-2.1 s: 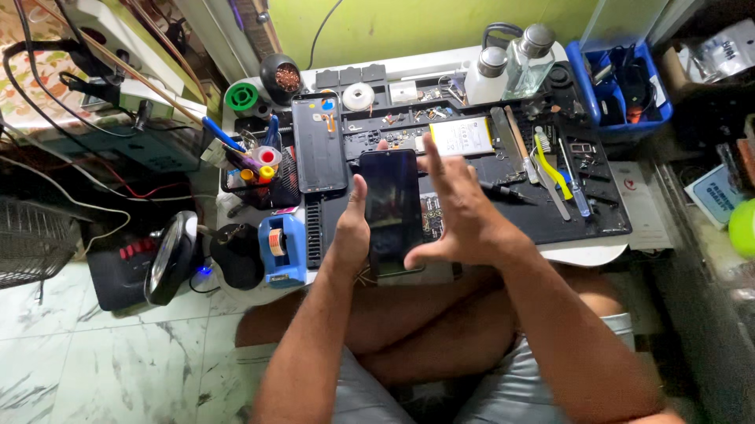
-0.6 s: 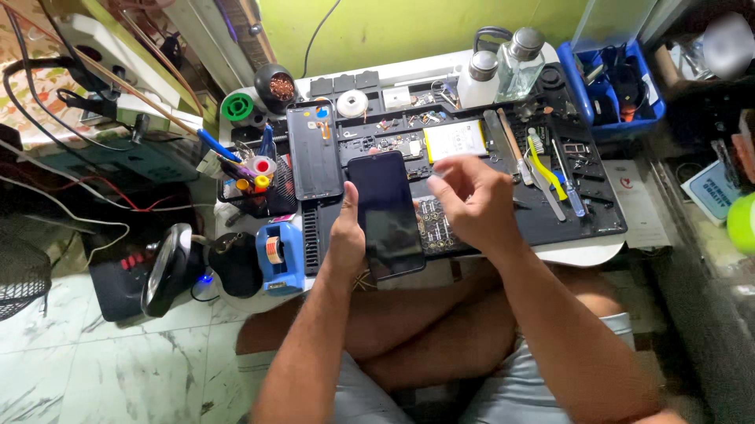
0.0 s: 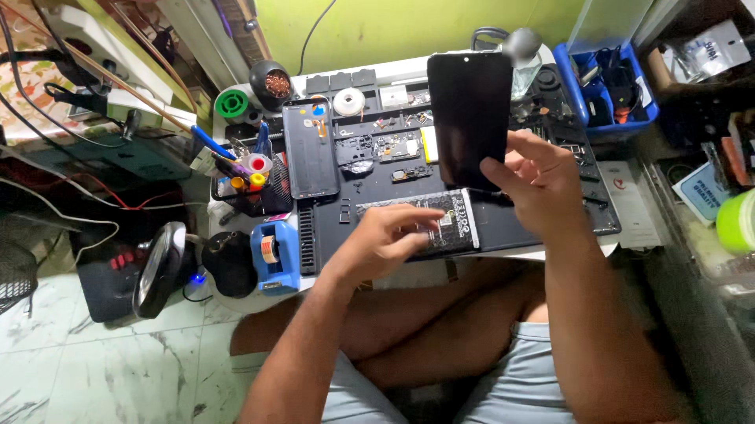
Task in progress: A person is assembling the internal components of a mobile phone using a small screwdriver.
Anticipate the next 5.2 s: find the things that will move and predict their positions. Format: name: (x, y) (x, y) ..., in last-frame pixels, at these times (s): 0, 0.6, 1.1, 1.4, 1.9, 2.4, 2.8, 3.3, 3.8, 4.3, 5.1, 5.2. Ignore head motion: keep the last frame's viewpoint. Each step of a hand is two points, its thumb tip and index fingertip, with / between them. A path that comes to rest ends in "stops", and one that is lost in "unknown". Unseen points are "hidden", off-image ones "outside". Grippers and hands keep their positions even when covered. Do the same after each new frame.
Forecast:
phone screen and frame assembly: (471, 120) (414, 219) (417, 231) (414, 231) (418, 230) stops
small black screwdriver: (465, 194) (465, 194) (465, 194) (465, 194) (458, 189) (462, 167) (484, 170) (499, 177) (505, 181) (486, 197) stops
black phone speaker module: (412, 173) (412, 173) (412, 173) (412, 173) (412, 173) (412, 173) (412, 173) (416, 173) (410, 168) (400, 157) (403, 166) (405, 171)
left hand: (428, 233)/(444, 213) (392, 286)/(408, 287) (395, 269)/(392, 206) (394, 265)/(393, 205) (402, 262)/(394, 208) (405, 266)/(395, 210) (411, 223)/(401, 201) (407, 181)/(407, 173) (404, 178)/(402, 174) (401, 175)/(392, 154) (396, 179)/(392, 152) (399, 176)/(402, 157)
right hand: (481, 165)/(483, 140) (449, 218)/(429, 221) (443, 256)/(436, 242) (462, 215)/(454, 206) (473, 195)/(463, 183) (473, 169)/(461, 160) (483, 183)/(482, 166) (493, 196)/(489, 179) (498, 193)/(499, 179) (484, 198)/(493, 181) (500, 184)/(495, 174) (499, 185)/(494, 175)

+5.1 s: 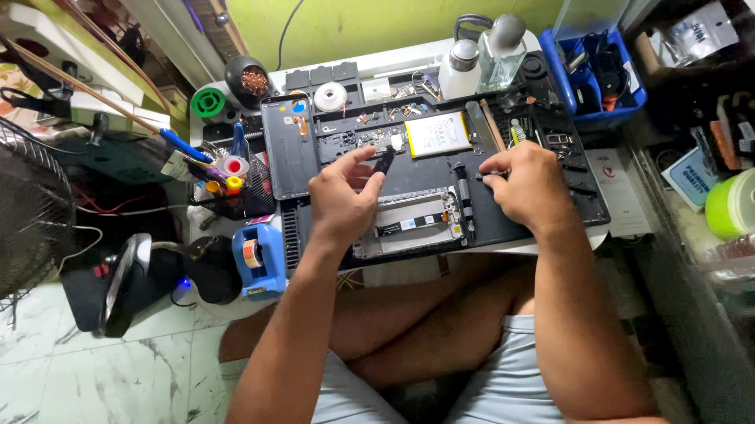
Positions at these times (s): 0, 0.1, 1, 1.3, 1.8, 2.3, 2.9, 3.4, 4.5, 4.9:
phone screen and frame assembly: (407, 224) (407, 224) (418, 220) (423, 202) (417, 216) (414, 224) stops
small circuit board: hidden hidden (473, 192) (472, 182) (464, 185) (436, 195) (434, 197) (429, 194) (432, 189) (430, 185)
left hand: (380, 174)/(375, 146) (383, 171)/(385, 151) (442, 255)/(429, 198) (444, 239)/(427, 171) (436, 245)/(433, 186) (433, 188)/(428, 180) (429, 190)/(423, 183) (421, 184)/(418, 177) (424, 186)/(419, 179) (426, 188)/(423, 180)
right hand: (487, 176)/(482, 165) (486, 176)/(481, 167) (474, 193)/(471, 184) (475, 191)/(478, 159) (467, 196)/(463, 164) (443, 205)/(435, 162) (439, 204)/(439, 193) (442, 210)/(435, 200) (447, 192)/(443, 180) (441, 197)/(441, 180)

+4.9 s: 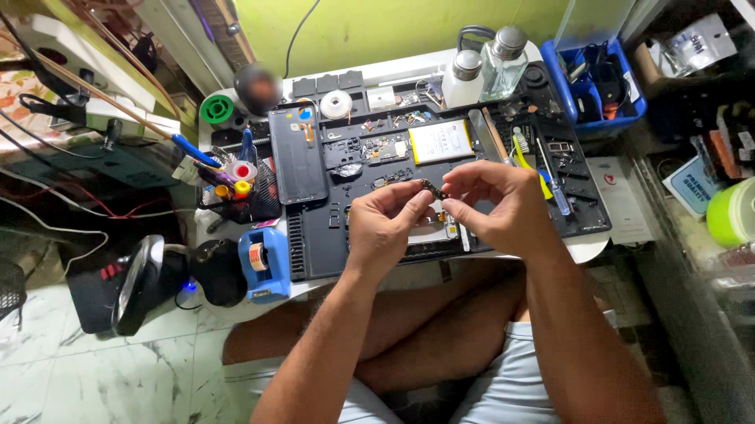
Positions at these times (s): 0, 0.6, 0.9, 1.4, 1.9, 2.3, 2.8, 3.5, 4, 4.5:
phone screen and frame assembly: (418, 228) (418, 228) (418, 228) (418, 228) (422, 221) (420, 222) (418, 219) (420, 219) (414, 216) (405, 237)
small circuit board: (434, 191) (436, 197) (443, 199) (466, 198) (450, 205) (445, 206) (448, 207) (449, 205) (430, 172) (397, 182)
left hand: (430, 193)/(426, 186) (429, 198)/(428, 188) (439, 200)/(437, 191) (403, 219)/(411, 147) (419, 207)/(432, 185) (424, 205)/(429, 193) (430, 255)/(429, 192) (421, 249)/(433, 189) (450, 221)/(414, 163) (390, 191)/(396, 170)
right hand: (445, 203)/(445, 186) (450, 197)/(442, 192) (451, 206)/(444, 194) (473, 204)/(471, 184) (458, 211)/(457, 198) (456, 212)/(453, 200) (455, 221)/(449, 194) (453, 213)/(455, 193) (444, 184)/(442, 166) (415, 192)/(403, 179)

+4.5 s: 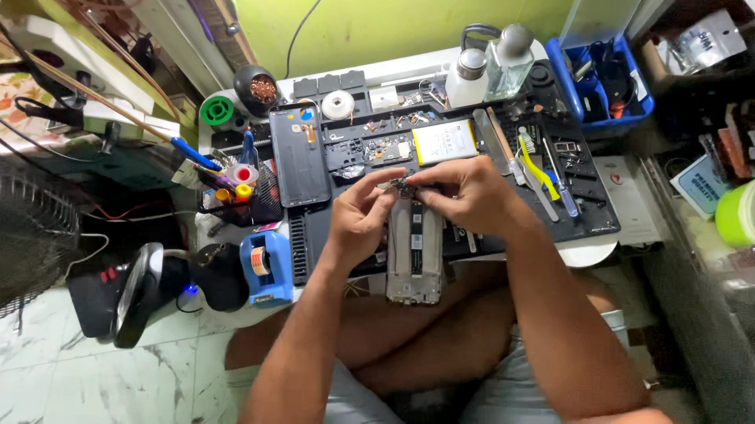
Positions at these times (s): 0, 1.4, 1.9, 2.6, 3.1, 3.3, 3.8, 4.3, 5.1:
phone screen and frame assembly: (414, 244) (414, 257) (415, 257) (406, 267) (405, 267) (402, 271) (399, 273) stops
small circuit board: (403, 186) (408, 204) (407, 205) (400, 210) (399, 211) (402, 212) stops
left hand: (396, 195)/(403, 173) (392, 204)/(396, 194) (395, 205)/(400, 195) (391, 208)/(398, 198) (391, 214)/(390, 194) (393, 215)/(391, 202) (394, 224)/(388, 204) (400, 216)/(393, 205) (401, 216)/(393, 207)
right hand: (423, 196)/(410, 182) (421, 206)/(413, 198) (418, 206)/(411, 199) (410, 209)/(400, 199) (410, 212)/(404, 203) (409, 211)/(407, 205) (409, 214)/(407, 209) (409, 209)/(405, 208) (415, 216)/(408, 209)

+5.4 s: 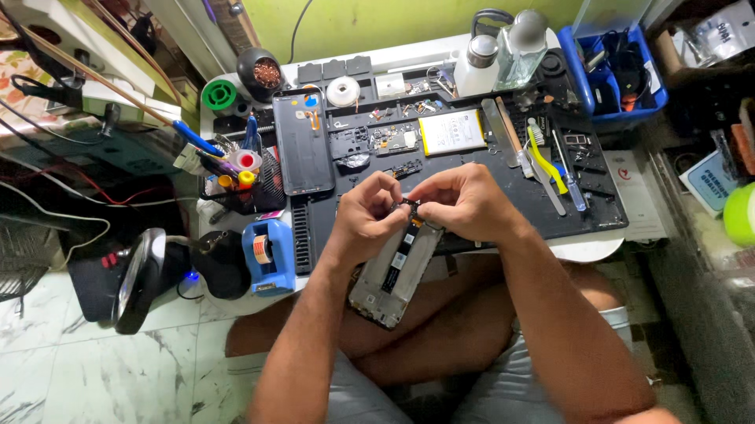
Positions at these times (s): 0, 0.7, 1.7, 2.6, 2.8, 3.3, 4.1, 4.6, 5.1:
small black screwdriver: hidden hidden (494, 175) (515, 128) (506, 136) (464, 159) stops
small circuit board: (409, 206) (408, 204) (434, 215) (441, 219) stops
left hand: (409, 207)/(401, 200) (408, 206)/(399, 202) (425, 219)/(417, 195) (428, 217)/(423, 199) (428, 214)/(423, 197) (432, 209)/(431, 194) (428, 210)/(429, 203) stops
right hand: (419, 211)/(411, 201) (414, 211)/(410, 200) (484, 193)/(491, 169) (511, 124)/(514, 123) (513, 122)/(512, 124) (462, 145)/(465, 148) (467, 145)/(470, 146) (459, 149)/(467, 149) (453, 157)/(464, 153)

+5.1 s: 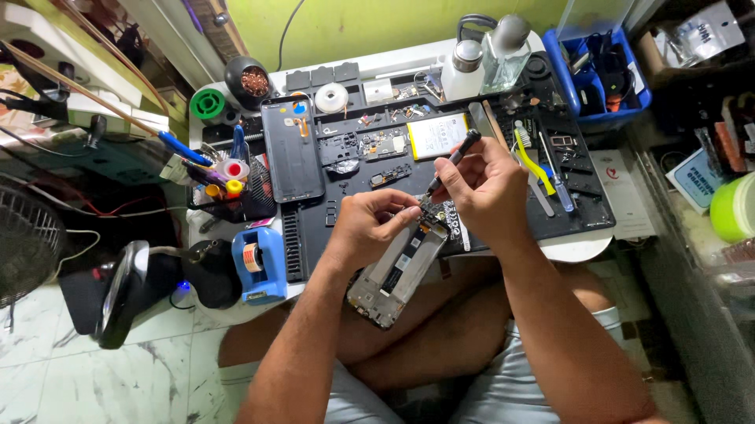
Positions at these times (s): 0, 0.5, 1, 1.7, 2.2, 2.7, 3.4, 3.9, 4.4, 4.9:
small black screwdriver: (449, 166) (452, 165) (450, 168) (441, 178) (437, 181) (430, 188) (421, 180) (424, 182) (424, 179) (487, 161)
left hand: (418, 210)/(419, 205) (417, 211)/(420, 205) (418, 211)/(417, 206) (413, 222)/(403, 198) stops
right hand: (440, 161)/(451, 157) (439, 164)/(451, 157) (435, 172)/(446, 159) (425, 185)/(439, 170) (422, 189)/(433, 174) (410, 194)/(420, 172) (408, 189)/(416, 174) (406, 188)/(417, 171) (410, 194)/(415, 168) (475, 151)/(472, 121)

